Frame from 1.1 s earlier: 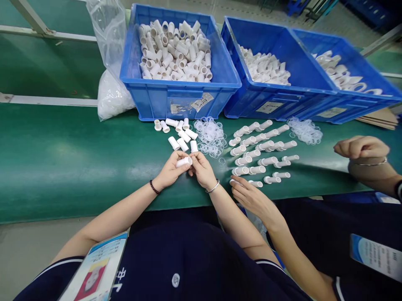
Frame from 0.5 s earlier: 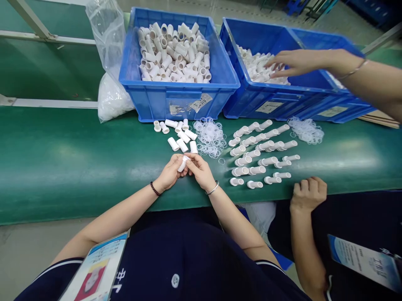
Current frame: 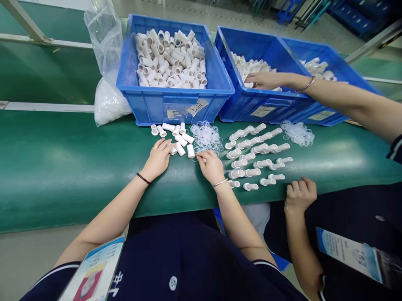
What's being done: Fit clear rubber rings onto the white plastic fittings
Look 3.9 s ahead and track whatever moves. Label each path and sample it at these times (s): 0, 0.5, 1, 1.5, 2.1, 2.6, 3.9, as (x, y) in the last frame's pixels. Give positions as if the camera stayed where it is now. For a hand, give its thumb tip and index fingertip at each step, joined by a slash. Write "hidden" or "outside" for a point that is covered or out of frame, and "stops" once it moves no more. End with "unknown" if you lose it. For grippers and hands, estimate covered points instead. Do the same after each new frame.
white plastic fitting: hidden hidden hidden (192, 161) (203, 161) (212, 161) hidden
white plastic fitting: (173, 150) (174, 156) (176, 160) (177, 159) (176, 162) (204, 162) (194, 159)
white plastic fitting: (180, 149) (180, 149) (180, 149) (180, 149) (180, 149) (180, 149) (179, 159)
clear rubber ring: hidden (204, 158) (184, 159) (183, 159) hidden hidden hidden
left hand: (168, 154)/(177, 145) (177, 161)/(178, 153) (182, 166)/(180, 158) (179, 161)/(179, 157) (176, 154)/(183, 152) (178, 156)/(181, 152) (185, 163)/(183, 156)
right hand: (199, 156)/(197, 156) (201, 156)/(200, 156) (186, 160)/(185, 160) (184, 159)/(185, 159) (183, 159)/(180, 157) (215, 150)/(207, 151) (188, 156)/(187, 157)

